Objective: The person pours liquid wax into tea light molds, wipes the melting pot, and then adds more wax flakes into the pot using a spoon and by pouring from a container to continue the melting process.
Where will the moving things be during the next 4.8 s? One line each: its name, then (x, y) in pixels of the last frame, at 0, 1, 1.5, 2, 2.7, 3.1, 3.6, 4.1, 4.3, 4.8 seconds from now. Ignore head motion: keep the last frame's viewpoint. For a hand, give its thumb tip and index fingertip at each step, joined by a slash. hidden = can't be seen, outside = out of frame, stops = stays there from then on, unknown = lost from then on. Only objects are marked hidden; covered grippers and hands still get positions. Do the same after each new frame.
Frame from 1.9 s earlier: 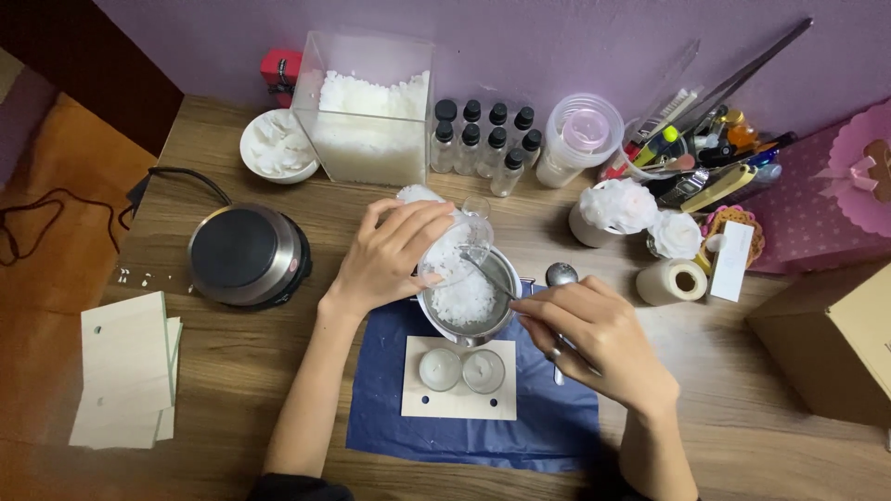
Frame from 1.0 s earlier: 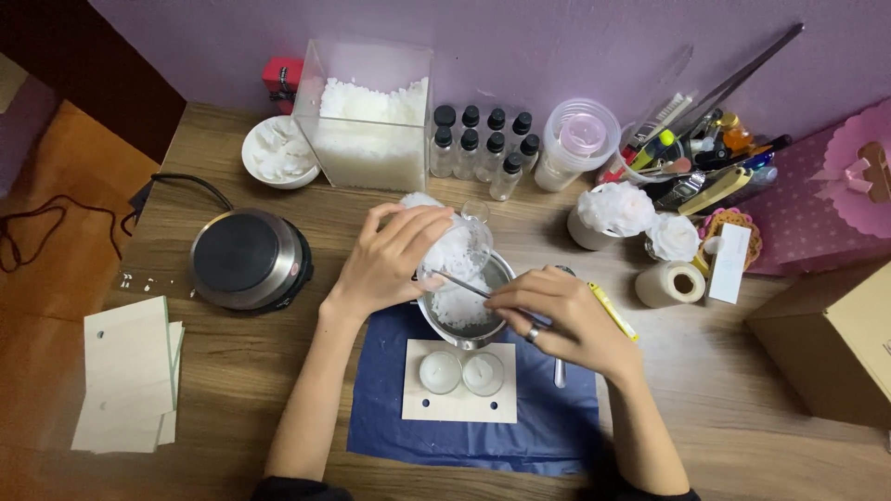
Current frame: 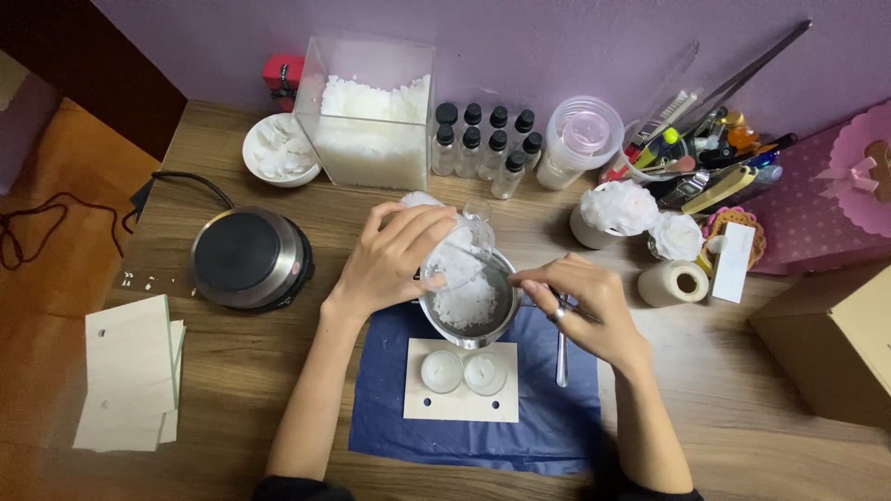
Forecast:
thin metal stirring spoon: (512, 277) (521, 288) (528, 276) (521, 291) (507, 305) (533, 309) (510, 295) (524, 300) (524, 298) (517, 310)
left hand: (454, 278)/(457, 219) (445, 276)/(456, 217) (449, 274)/(444, 209) (455, 283)/(445, 210) (447, 277)/(450, 215) (445, 273)/(435, 206) stops
right hand: (520, 283)/(508, 286) (524, 289)/(513, 294) (534, 285)/(521, 288) (522, 289)/(519, 302) (507, 306)/(506, 318) (536, 307)/(537, 325) (509, 295)/(509, 308) (528, 299)/(527, 314) (525, 300)/(520, 314) (519, 311)/(512, 323)

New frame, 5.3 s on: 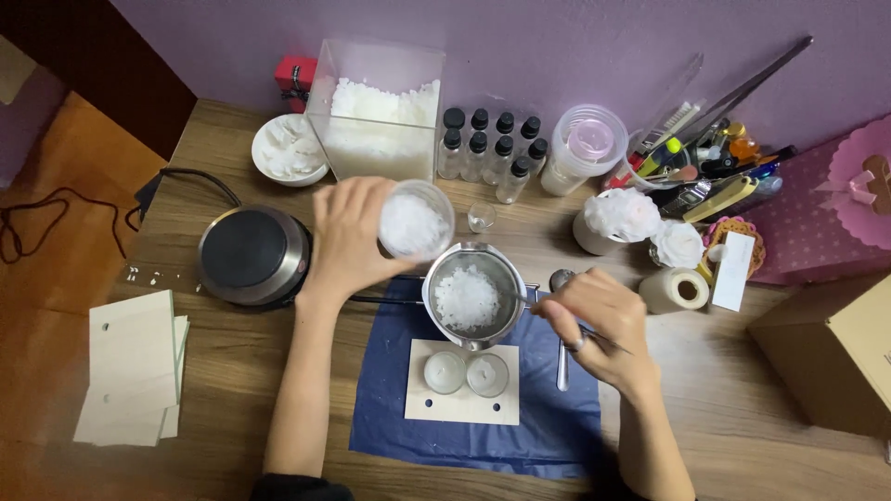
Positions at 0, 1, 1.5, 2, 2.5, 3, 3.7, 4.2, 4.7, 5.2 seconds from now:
clear plastic cup of wax flakes: (414, 223) (379, 208) stops
steel melting pot with black handle: (473, 295) (473, 295) (473, 295) (470, 298) (432, 268) (373, 283) (478, 292) (469, 269) (444, 262) (451, 245)
thin metal stirring spoon: (543, 309) (523, 286) (564, 282) (524, 286) (515, 272) (469, 270) (539, 292) (686, 288) (574, 320) (525, 314)
left hand: (422, 259)/(398, 188) (409, 241)/(334, 176) (394, 308)/(400, 263) (414, 308)/(396, 271) (377, 294)/(346, 255) (321, 313)/(283, 275) (423, 299)/(399, 270) (401, 294)/(376, 256) (363, 285)/(341, 245) (346, 261)/(327, 212)
right hand: (542, 306)/(534, 318) (512, 262)/(528, 297) (557, 245)/(545, 287) (524, 252)/(517, 287) (517, 238)/(511, 277) (466, 238)/(466, 278) (546, 269)/(543, 298) (748, 306)/(711, 308) (583, 300)/(561, 303) (540, 335)/(540, 318)

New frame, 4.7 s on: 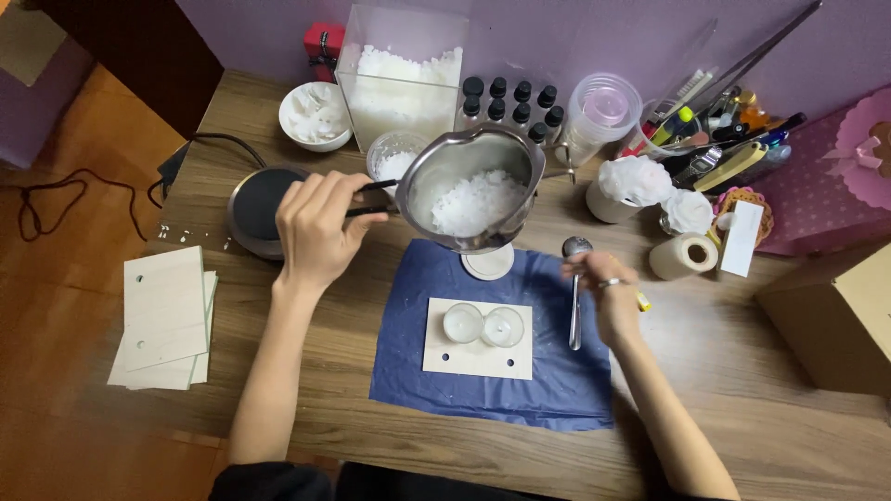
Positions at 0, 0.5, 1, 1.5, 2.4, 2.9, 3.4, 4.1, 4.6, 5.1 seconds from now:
steel melting pot with black handle: (471, 189) (476, 161) (486, 76) (460, 116) (437, 149) (449, 147) (463, 144) (556, 156) (500, 181) (489, 192)
thin metal stirring spoon: (585, 276) (539, 272) stops
white paper tissue: hidden hidden hidden hidden outside outside outside (473, 218) (432, 246) (470, 275)
left hand: (391, 220)/(369, 187) (380, 187)/(360, 148) (321, 73)/(327, 34) unknown
right hand: (594, 255)/(572, 260) (552, 292)/(552, 276) (548, 301)/(549, 294) (544, 301)/(548, 291) (759, 297)/(751, 294) outside outside (570, 166)/(546, 160) (524, 181)/(502, 186) (541, 193)/(522, 205)

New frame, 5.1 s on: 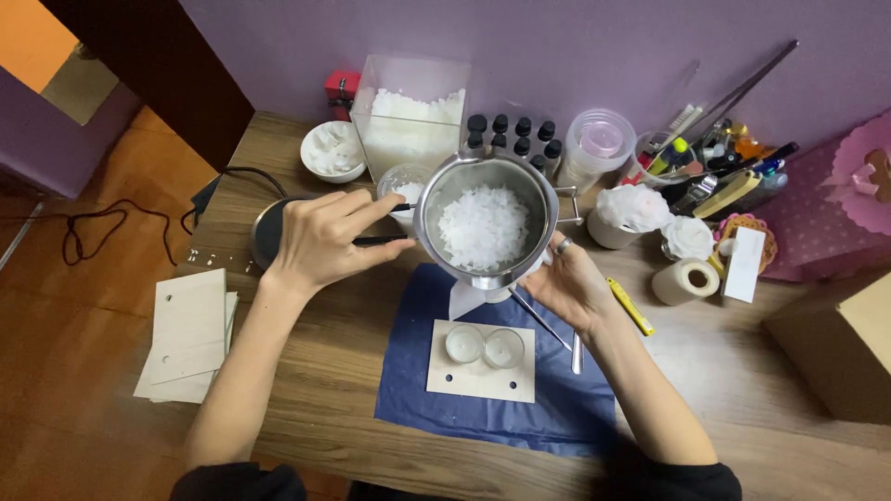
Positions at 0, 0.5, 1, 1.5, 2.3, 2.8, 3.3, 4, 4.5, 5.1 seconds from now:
steel melting pot with black handle: (486, 220) (487, 218) (486, 212) (482, 231) (488, 254) (476, 242) (469, 229) (426, 184) (448, 189) (437, 181)
white paper tissue: (471, 298) (429, 274) (488, 296) (534, 282) (516, 330) (515, 302) (508, 288) (516, 263) (546, 260) (546, 260)
left hand: (413, 237)/(400, 203) (414, 242)/(401, 207) (413, 231)/(401, 200) (411, 250)/(396, 215) (407, 265)/(397, 222) (400, 252)/(386, 213) (398, 241)/(384, 205) (370, 223)/(353, 193) (391, 217)/(374, 193) (381, 215)/(366, 189)
right hand: (539, 221)/(522, 232) (522, 231)/(509, 217) (537, 254)/(521, 239) (544, 256)/(531, 256) (529, 271)/(529, 269) (514, 256)/(513, 260) (510, 244)/(515, 253) (528, 241)/(518, 247) (713, 428)/(691, 459) (587, 355)/(596, 379)

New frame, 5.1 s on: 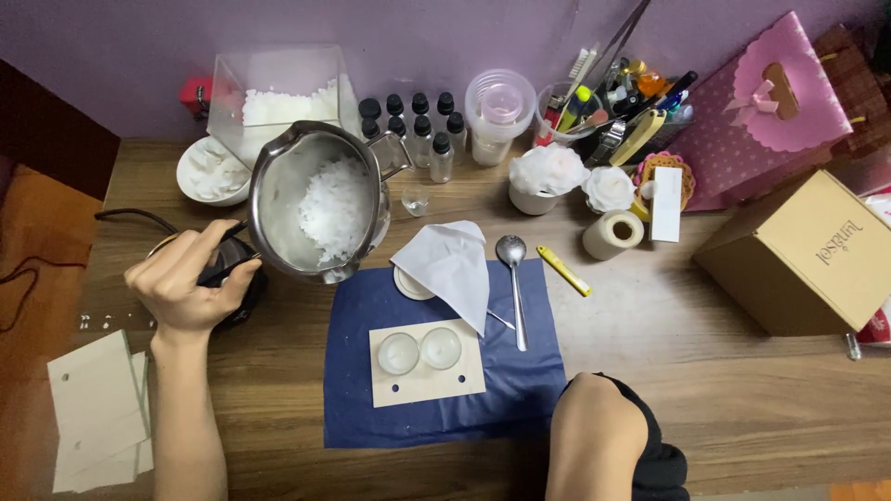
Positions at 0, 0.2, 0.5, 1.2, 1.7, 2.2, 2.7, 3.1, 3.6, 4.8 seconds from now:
steel melting pot with black handle: (319, 200) (313, 201) (320, 218) (353, 219) (375, 256) (380, 270) (389, 263) (381, 279) (369, 268) (365, 280)
white paper tissue: (450, 267) (450, 267) (450, 267) (366, 303) (322, 315) (322, 326) (354, 319) (329, 342) (396, 342) (362, 365)
left hand: (255, 258)/(236, 228) (254, 260)/(228, 232) (252, 275)/(226, 245) (282, 278)/(233, 246) (303, 299)/(258, 261) (298, 301)/(262, 261) (317, 301)/(279, 265) (306, 307)/(265, 268) (303, 299)/(259, 263) (299, 308)/(252, 274)
right hand: (496, 379)/(514, 396) (482, 344)/(507, 360) (516, 276)/(468, 255) (430, 212)/(381, 211) (474, 197)/(382, 213) (500, 215)/(414, 231) (500, 216)/(416, 221) (497, 237)/(410, 241) (464, 230)/(414, 240) (449, 249)/(384, 245)

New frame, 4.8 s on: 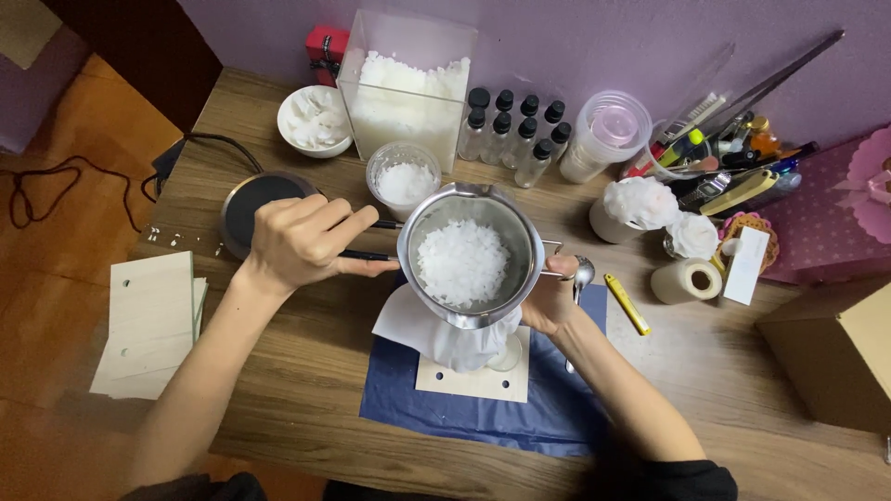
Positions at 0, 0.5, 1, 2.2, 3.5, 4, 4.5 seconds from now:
steel melting pot with black handle: (469, 255) (453, 255) (479, 230) (474, 231) (465, 243) (402, 181) (477, 203)
white paper tissue: (443, 335) (480, 320) (425, 274) (502, 296) (511, 305) (526, 258) (552, 186)
left hand: (402, 265)/(363, 221) (388, 269)/(344, 225) (412, 262)/(371, 216) (408, 258)/(361, 222) (397, 269)/(349, 239) (338, 232)/(302, 209) (409, 245)/(372, 222)
right hand: (551, 246)/(477, 227) (520, 255)/(505, 262) (581, 200)/(488, 192) (546, 204)/(506, 244) (531, 218)/(483, 244) (533, 235)/(522, 241) (539, 204)/(515, 191)

